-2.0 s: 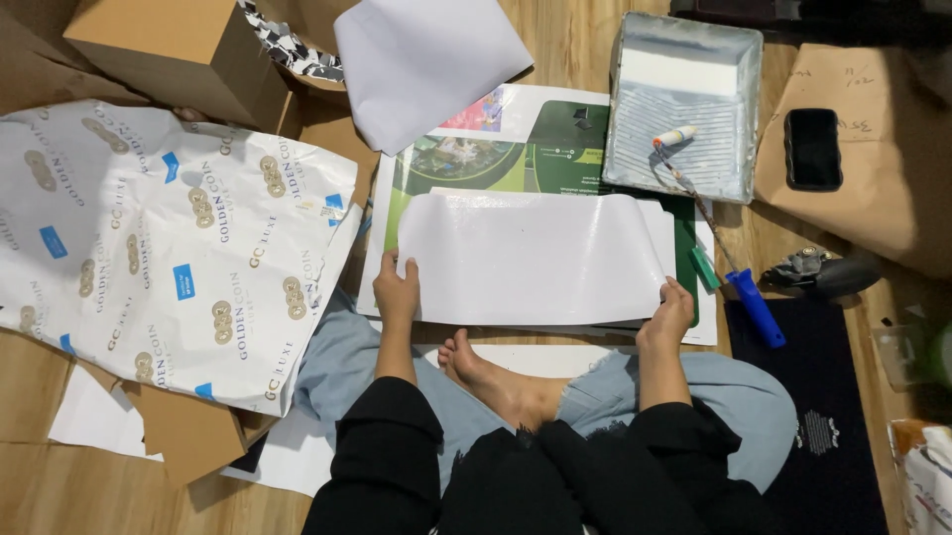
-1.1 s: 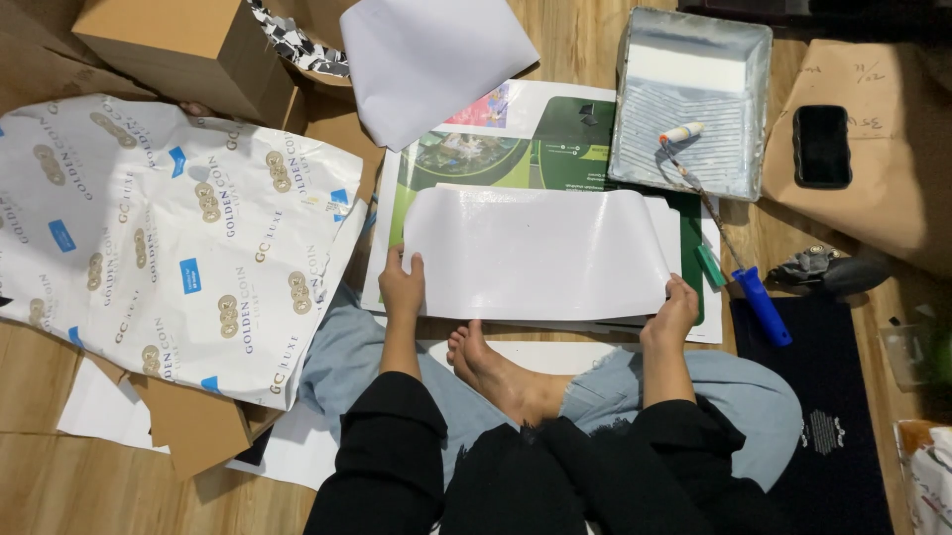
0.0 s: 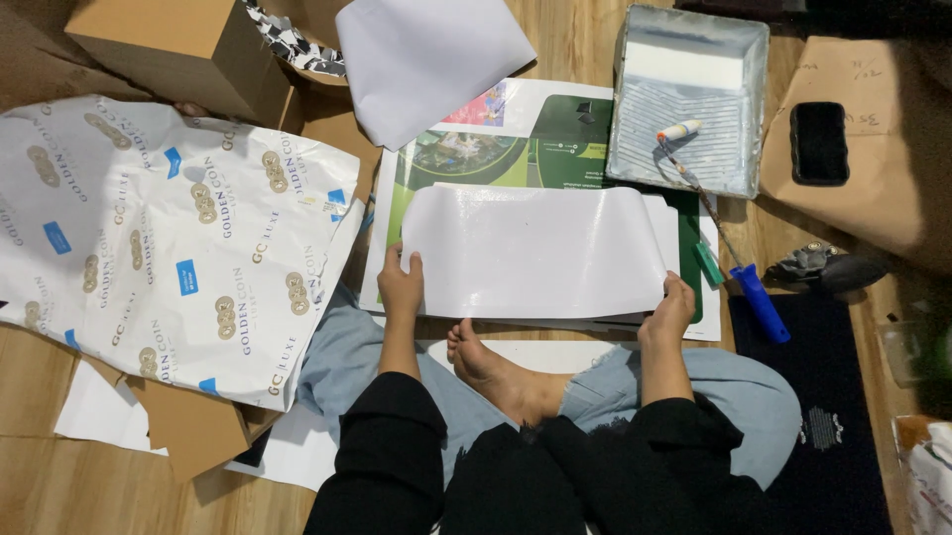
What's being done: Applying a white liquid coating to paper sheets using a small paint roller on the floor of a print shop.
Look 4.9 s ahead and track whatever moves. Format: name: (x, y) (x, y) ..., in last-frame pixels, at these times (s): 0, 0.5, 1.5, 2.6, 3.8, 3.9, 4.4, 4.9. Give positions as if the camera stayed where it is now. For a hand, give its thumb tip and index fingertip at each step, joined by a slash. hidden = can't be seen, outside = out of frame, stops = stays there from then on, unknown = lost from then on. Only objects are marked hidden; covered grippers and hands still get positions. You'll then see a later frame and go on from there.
glossy white paper sheet: (534, 253) (533, 253) (532, 251) (533, 250) (553, 246) (550, 242) (534, 232) (540, 99)
left hand: (415, 254)/(402, 247) (414, 253)/(403, 246) (415, 254)/(404, 247) (418, 251)/(404, 246) (408, 259)/(399, 246) (408, 260)/(399, 245) (411, 254)/(405, 238) (408, 173)/(399, 155)
right hand: (671, 283)/(671, 277) (671, 282)/(671, 277) (670, 282)/(670, 276) (667, 279)/(670, 275) (660, 281)/(672, 272) (659, 283)/(674, 269) (650, 282)/(663, 260) (656, 154)/(654, 130)

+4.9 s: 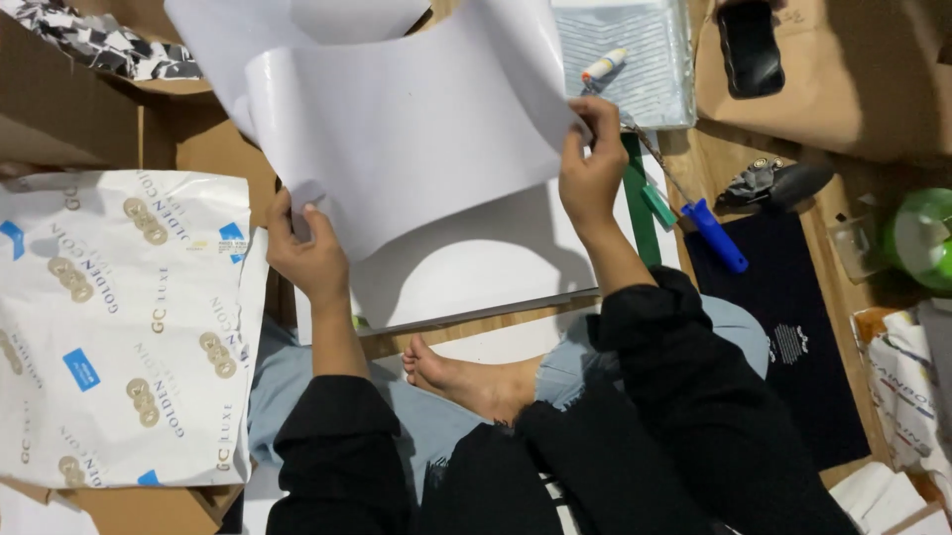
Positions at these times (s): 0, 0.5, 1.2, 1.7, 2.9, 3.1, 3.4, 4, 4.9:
glossy white paper sheet: (414, 126) (388, 56) (388, 74) (391, 114) stops
left hand: (303, 209)/(285, 190) (318, 134)/(300, 116) (332, 155)/(287, 158) (388, 290)/(333, 281) (380, 286)/(342, 283) stops
right hand: (579, 130)/(571, 105) (536, 48)/(520, 12) (546, 248)/(544, 212) (531, 283)/(534, 260) (586, 236)/(627, 214) (584, 237)/(625, 215) (583, 236)/(622, 215) stops

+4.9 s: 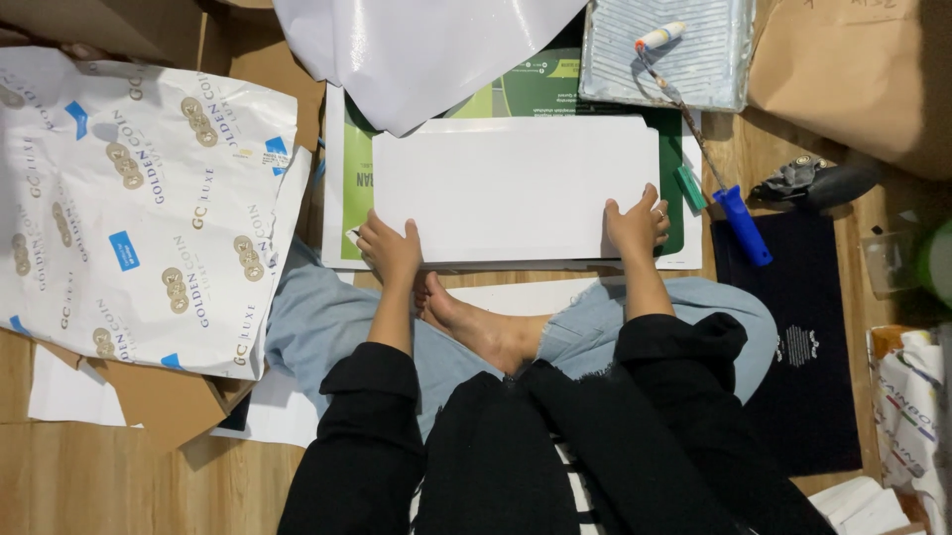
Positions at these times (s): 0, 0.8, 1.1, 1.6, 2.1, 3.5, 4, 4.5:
left hand: (409, 225)/(370, 214) (458, 230)/(435, 196) (487, 236)/(466, 196) (509, 222)/(510, 186) (455, 182)/(435, 150) (441, 206)/(404, 181) (442, 214)/(419, 189) (451, 222)/(435, 195)
right hand: (611, 203)/(649, 190) (559, 213)/(595, 187) (517, 229)/(545, 189) (513, 220)/(524, 186) (561, 193)/(577, 167) stops

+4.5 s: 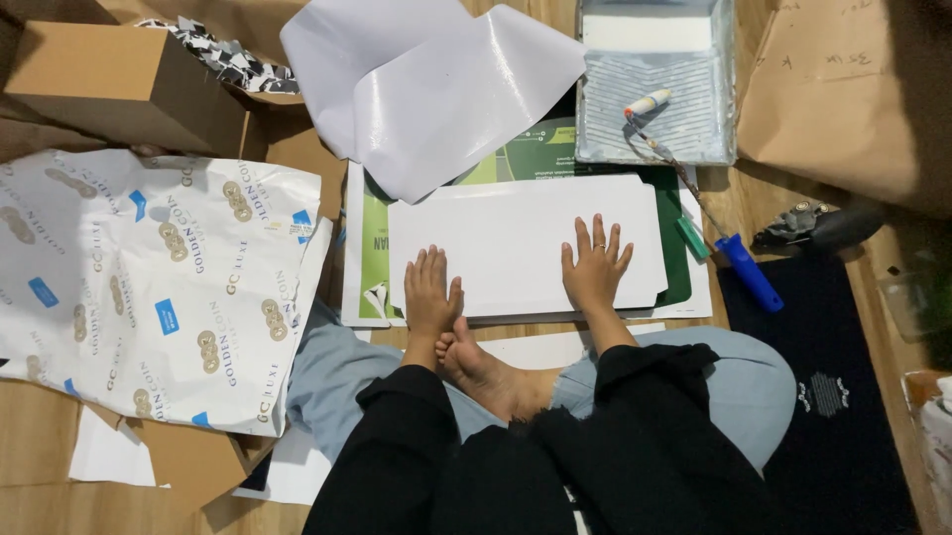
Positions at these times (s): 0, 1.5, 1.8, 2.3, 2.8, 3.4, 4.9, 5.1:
small paint roller with blue handle: (704, 207) (704, 207) (704, 207) (726, 207) (695, 153) (673, 101) (619, 176) (622, 190)
left hand: (460, 278)/(444, 253) (456, 277)/(437, 251) (439, 258)/(395, 247) (486, 280)/(472, 244) (486, 286)/(478, 252) (485, 284)/(477, 251) unknown
right hand: (565, 245)/(578, 223) (537, 263)/(549, 233) (727, 239)/(706, 257) (779, 241)/(755, 240) (745, 170)/(764, 165) (658, 156)/(672, 135) (605, 242)/(612, 240) (617, 252)/(622, 250)

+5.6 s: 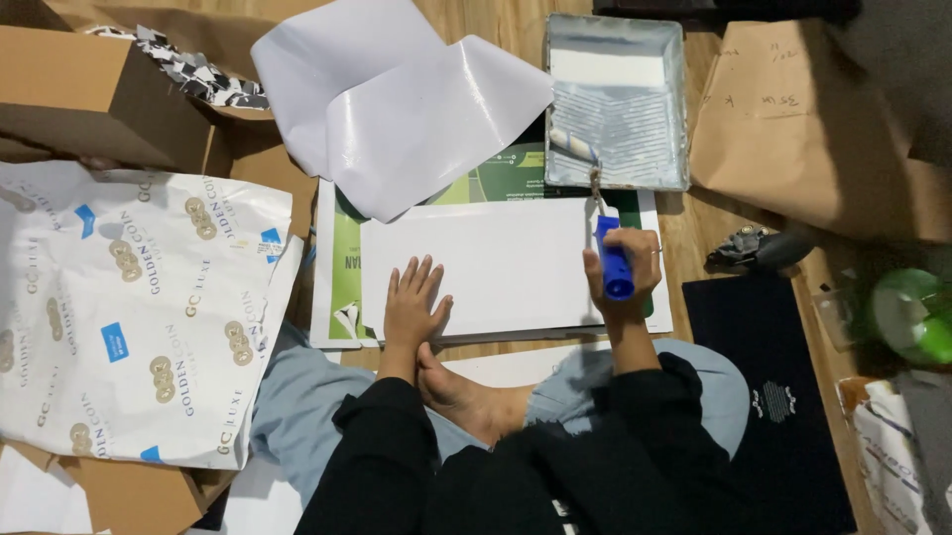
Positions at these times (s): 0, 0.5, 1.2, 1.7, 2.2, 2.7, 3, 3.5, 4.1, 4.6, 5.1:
small paint roller with blue handle: (601, 207) (597, 179) (601, 199) (607, 212) (623, 206) (625, 195) (622, 151) (596, 134) (621, 128) (681, 228) (576, 239)
left hand: (452, 297)/(443, 266) (462, 300)/(447, 264) (457, 298)/(445, 265) (453, 294)/(443, 266) (450, 295)/(440, 266) (444, 291)/(436, 266) (441, 290)/(435, 265) (441, 289)/(435, 265) (462, 303)/(456, 264) (440, 297)/(438, 269) (430, 293)/(414, 267)
right hand: (586, 252)/(605, 248) (585, 224)/(586, 226) (572, 239)/(586, 246) (582, 257)/(602, 251) (632, 225)/(635, 241) (645, 195)/(648, 214) (634, 165)/(637, 171) (597, 153)/(601, 165) (628, 137)/(629, 144) (784, 194)/(777, 207) (633, 185)/(636, 207)

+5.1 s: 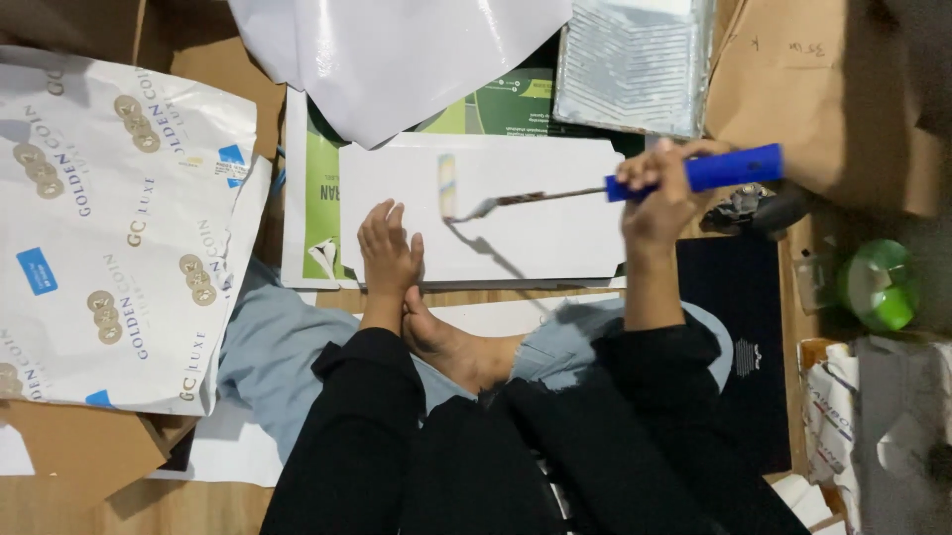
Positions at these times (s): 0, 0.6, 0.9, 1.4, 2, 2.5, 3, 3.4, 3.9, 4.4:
small paint roller with blue handle: (595, 190) (567, 169) (648, 164) (571, 165) (602, 152) (720, 156) (768, 173) (594, 226) (618, 262) (740, 285)
left hand: (419, 236)/(402, 206) (421, 234)/(403, 202) (422, 232)/(402, 202) (425, 235)/(405, 204) (425, 235)/(407, 204) (424, 235)/(408, 208) (421, 234)/(408, 211) (416, 234)/(400, 207) (413, 232)/(397, 207) (401, 232)/(375, 200)
right hand: (671, 135)/(671, 161) (634, 122)/(651, 139) (722, 99)/(753, 108) (633, 113)/(654, 130) (664, 109)/(694, 114) (793, 103)/(836, 99) (855, 122)/(878, 135) (650, 191)/(678, 194) (677, 236)/(710, 243) (863, 252)/(857, 269)

